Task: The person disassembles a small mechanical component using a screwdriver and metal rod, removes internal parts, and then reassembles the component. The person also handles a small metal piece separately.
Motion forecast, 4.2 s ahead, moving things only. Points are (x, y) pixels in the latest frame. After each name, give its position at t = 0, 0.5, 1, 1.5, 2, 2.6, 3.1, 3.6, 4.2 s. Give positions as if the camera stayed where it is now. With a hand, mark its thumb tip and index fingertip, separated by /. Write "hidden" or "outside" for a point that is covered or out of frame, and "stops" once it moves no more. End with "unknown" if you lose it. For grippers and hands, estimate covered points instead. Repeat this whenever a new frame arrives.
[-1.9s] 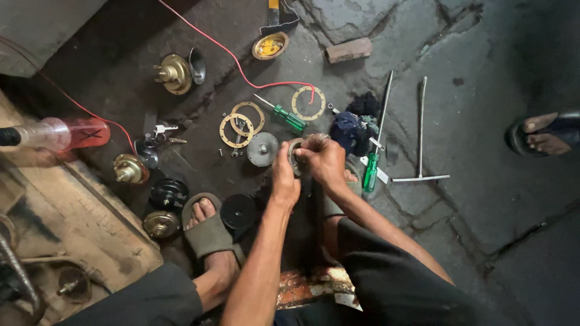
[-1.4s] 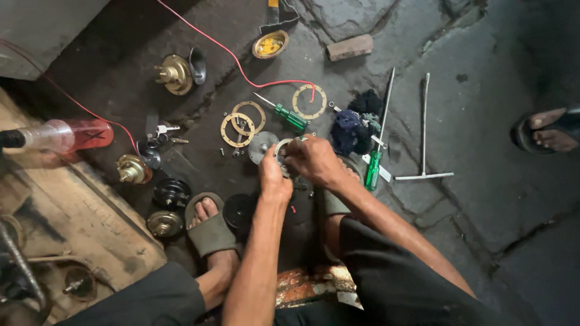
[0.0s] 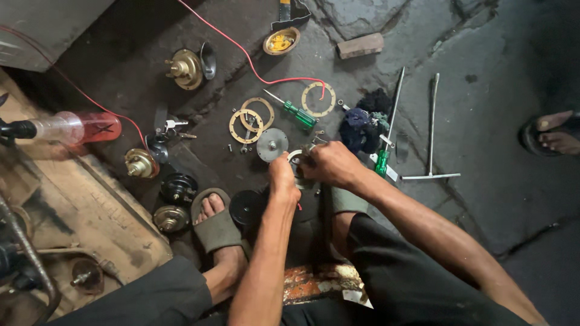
round metal horn housing: (299, 167) (299, 170) (297, 163) (298, 150) (318, 152) (307, 150) (309, 151) (308, 150) (311, 155)
long green-handled screwdriver: (388, 138) (388, 138) (388, 138) (388, 138) (388, 138) (415, 135) (374, 208) (359, 192) (371, 184)
dark green rag: (307, 167) (305, 170) (303, 167) (290, 177) (277, 188) hidden hidden hidden hidden
left hand: (285, 152)/(297, 153) (286, 155)/(296, 155) (280, 150)/(294, 148) (282, 138)/(290, 143) (335, 156)/(332, 147) (274, 129)/(305, 125) (289, 131)/(306, 126) (289, 130)/(304, 126) (295, 133)/(307, 131)
right hand: (303, 169)/(313, 163) (305, 171)/(316, 165) (301, 160)/(302, 155) (311, 158)/(313, 147) (369, 158)/(366, 151) (396, 163)/(407, 160) (397, 246)/(398, 231) (391, 237)/(390, 215) (398, 233)/(387, 203)

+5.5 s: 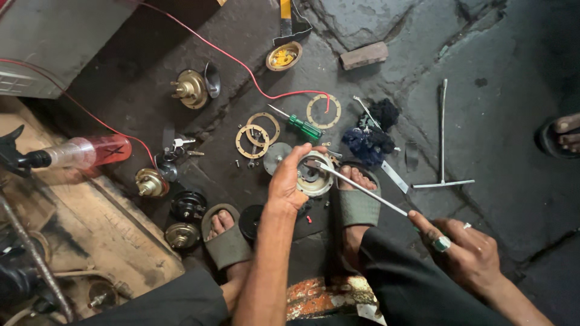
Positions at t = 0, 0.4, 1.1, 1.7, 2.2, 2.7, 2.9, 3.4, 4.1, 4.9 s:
round metal horn housing: (314, 174) (313, 174) (311, 171) (314, 175) (315, 174) (313, 177) (313, 177) (312, 178) (314, 175) (308, 162)
long green-handled screwdriver: (388, 204) (383, 206) (374, 208) (382, 199) (395, 204) (395, 206) (395, 205) (393, 203) (388, 204) (372, 210)
left hand: (306, 145)/(320, 150) (306, 145)/(320, 150) (303, 144)/(315, 147) (319, 152)/(320, 149) (303, 146)/(322, 153) (304, 144)/(325, 155) (304, 145)/(325, 157) (306, 145)/(324, 158) (293, 139)/(325, 154) (287, 144)/(306, 141)
right hand: (429, 234)/(412, 215) (424, 232)/(407, 217) (404, 241)/(394, 213) (442, 243)/(403, 201) (435, 227)/(417, 203) (427, 227)/(417, 208) (426, 222)/(415, 205) (427, 220)/(413, 206) (417, 227)/(414, 205) (418, 245)/(397, 210)

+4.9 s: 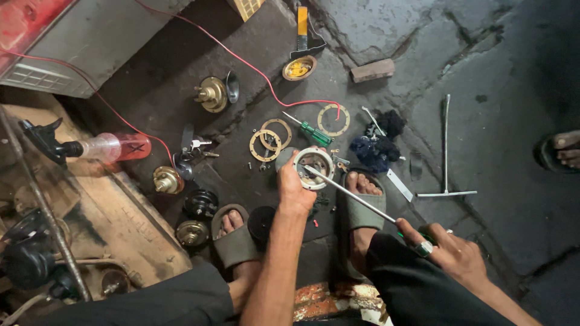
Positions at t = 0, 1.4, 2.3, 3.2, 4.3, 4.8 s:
round metal horn housing: (313, 168) (306, 166) (297, 162) (293, 165) (207, 177) (213, 171)
long green-handled screwdriver: (373, 209) (365, 207) (356, 200) (355, 200) (453, 128) (437, 124)
left hand: (294, 151)/(312, 148) (288, 152)/(303, 147) (272, 158)/(285, 149) (271, 158)/(283, 150) (177, 172)/(202, 164) (186, 165)/(214, 154)
right hand: (418, 250)/(397, 214) (415, 220)/(394, 220) (384, 230)/(376, 206) (378, 226)/(376, 211) (444, 161)/(457, 146) (427, 162)/(441, 147)

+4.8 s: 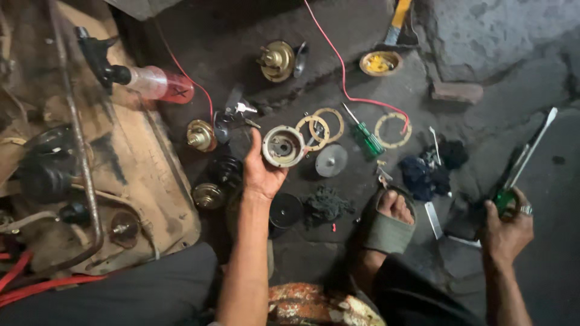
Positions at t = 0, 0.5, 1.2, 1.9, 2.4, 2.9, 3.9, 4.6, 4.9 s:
round metal horn housing: (283, 147) (226, 59) (205, 56) stops
small flat metal piece: hidden hidden hidden hidden hidden hidden (360, 163) (478, 224) (476, 218)
left hand: (254, 131)/(283, 128) (223, 48)/(226, 45) (352, 192)/(338, 182) (325, 175)/(317, 167) (338, 201)/(335, 195) (335, 152)/(343, 143) (358, 158)/(356, 158) (427, 106)/(426, 121) (478, 183)/(480, 182)
right hand: (489, 207)/(511, 197) (425, 213)/(423, 195) (364, 218)/(360, 202) (371, 195)/(374, 182) (366, 201)/(365, 187) (352, 199)/(359, 190) (372, 171)/(368, 170) (489, 210)/(491, 203) (488, 216)/(500, 210)

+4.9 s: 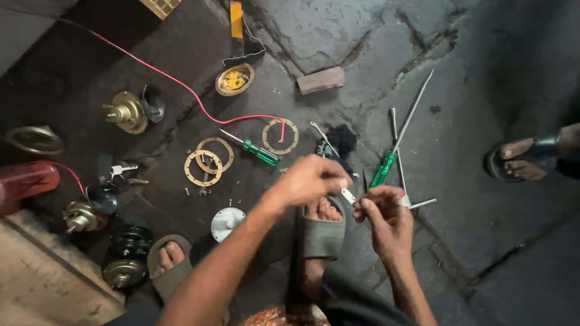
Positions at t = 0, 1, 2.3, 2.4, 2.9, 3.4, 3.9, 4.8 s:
small flat metal piece: (357, 208) (346, 210) (320, 225) (316, 225) (324, 225) (330, 213) (333, 210) hidden
left hand: (343, 181)/(345, 178) (323, 220)/(315, 216) (308, 230)/(317, 218) (308, 231)/(313, 218) (315, 225)/(319, 222) (319, 213)/(326, 213) (317, 211)/(329, 206) outside
right hand: (365, 202)/(372, 193) (358, 207)/(362, 201) (329, 219)/(329, 215) (326, 220)/(327, 214) (339, 212)/(334, 214) (340, 207)/(341, 209) (346, 202)/(347, 200) (421, 169)/(425, 166)

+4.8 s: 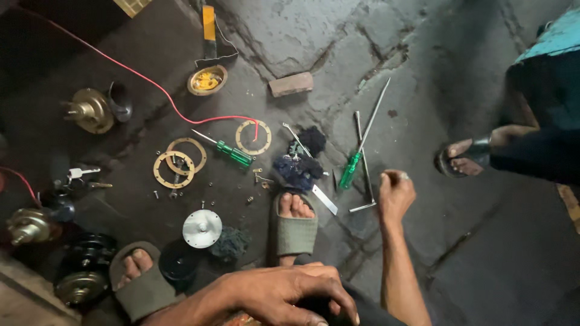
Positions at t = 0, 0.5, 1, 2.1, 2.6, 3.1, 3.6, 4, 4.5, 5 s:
black sandpaper sheet: (218, 52) (217, 52) hidden (324, 219) (340, 251) (351, 266) (351, 265) (357, 264) (362, 271) (357, 272)
left hand: outside/(346, 321) (219, 65)/(215, 58) (211, 61)/(204, 55) outside outside outside outside outside outside outside
right hand: (378, 172)/(382, 169) (386, 167)/(387, 166) (367, 173)/(368, 170) outside outside outside outside outside outside outside

